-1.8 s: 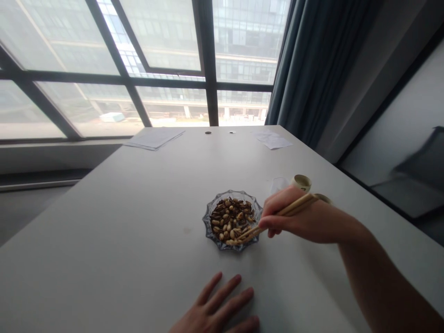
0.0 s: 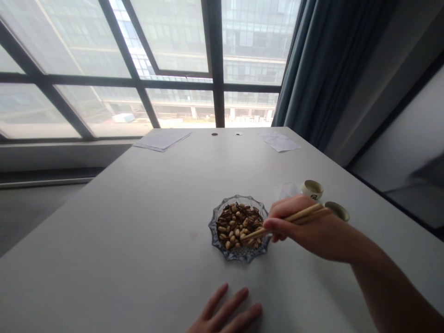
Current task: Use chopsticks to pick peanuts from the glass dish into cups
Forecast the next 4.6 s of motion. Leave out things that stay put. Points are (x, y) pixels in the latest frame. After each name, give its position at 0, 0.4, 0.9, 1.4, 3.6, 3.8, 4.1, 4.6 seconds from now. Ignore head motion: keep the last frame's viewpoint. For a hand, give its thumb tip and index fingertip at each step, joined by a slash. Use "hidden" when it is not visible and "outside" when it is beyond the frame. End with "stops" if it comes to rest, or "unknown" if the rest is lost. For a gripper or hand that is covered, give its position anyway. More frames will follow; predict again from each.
pair of wooden chopsticks: (286, 223) (281, 227) (288, 219) (279, 220) (289, 210) stops
right hand: (258, 228)/(274, 244) (259, 227)/(280, 247) (261, 214)/(271, 236) (255, 212)/(262, 233) (266, 206)/(278, 226) unknown

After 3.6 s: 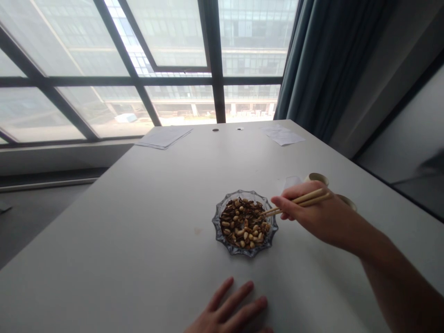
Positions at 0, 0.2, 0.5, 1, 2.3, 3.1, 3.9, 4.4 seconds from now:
pair of wooden chopsticks: (294, 203) (292, 204) (290, 204) (293, 202) hidden (282, 199) stops

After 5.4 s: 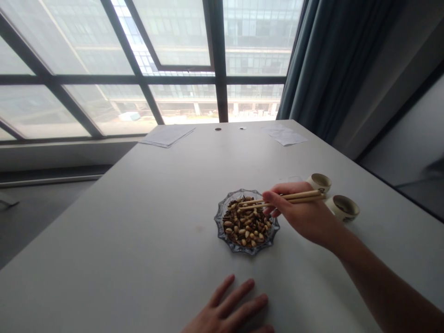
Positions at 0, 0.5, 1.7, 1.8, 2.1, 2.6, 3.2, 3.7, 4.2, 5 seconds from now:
pair of wooden chopsticks: (281, 201) (265, 212) (263, 214) (262, 214) (263, 216) (274, 208) (269, 212) (264, 214) (266, 216) (263, 224)
left hand: outside/(272, 329) outside/(273, 329) outside/(272, 330) outside/(272, 330) outside/(271, 329) outside/(271, 330) outside/(270, 326) outside/(265, 304) outside/(265, 309) outside/(266, 310)
right hand: (258, 194)/(262, 208) (245, 210)/(250, 222) (244, 211)/(249, 226) (244, 211)/(249, 226) (243, 211)/(250, 228) (252, 198)/(256, 218) (246, 209)/(255, 224) (244, 210)/(254, 228) (246, 214)/(254, 230) (243, 221)/(250, 236)

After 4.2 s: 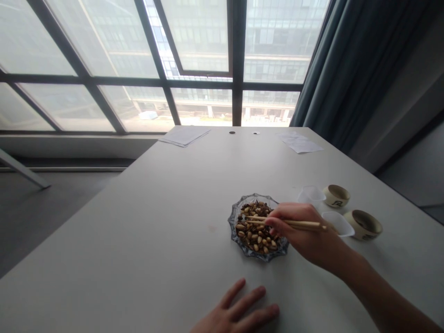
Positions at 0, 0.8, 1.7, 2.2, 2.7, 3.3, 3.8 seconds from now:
pair of wooden chopsticks: (285, 223) (281, 230) (402, 189) (413, 191) (309, 202) (292, 213) (290, 211)
small brown nut: hidden (239, 219) (299, 186) (365, 214) hidden hidden hidden
left hand: outside/(275, 319) outside/(276, 321) outside unknown
right hand: (265, 218)/(272, 236) (261, 225)/(267, 241) (374, 160)/(361, 182) (379, 180)/(391, 188) (292, 197)/(293, 209) (274, 209)/(279, 221) (271, 206)/(279, 221)

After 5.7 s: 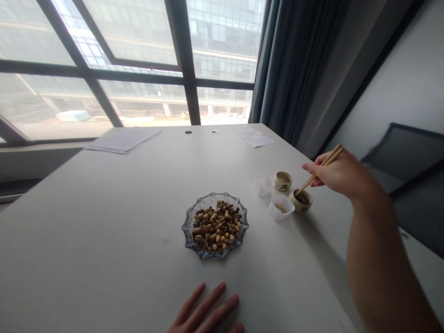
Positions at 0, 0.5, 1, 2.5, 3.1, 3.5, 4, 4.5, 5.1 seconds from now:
pair of wooden chopsticks: (319, 170) (321, 168) (305, 170) (237, 217) (241, 216) (235, 213) (237, 213) (243, 208) (239, 209)
right hand: (301, 166)/(308, 171) (301, 165)/(310, 171) (277, 163)/(281, 175) (216, 218)/(226, 231) (221, 213)/(234, 230) (215, 215)/(224, 227) (218, 212)/(229, 225) (219, 208)/(230, 219) (214, 212)/(225, 221)

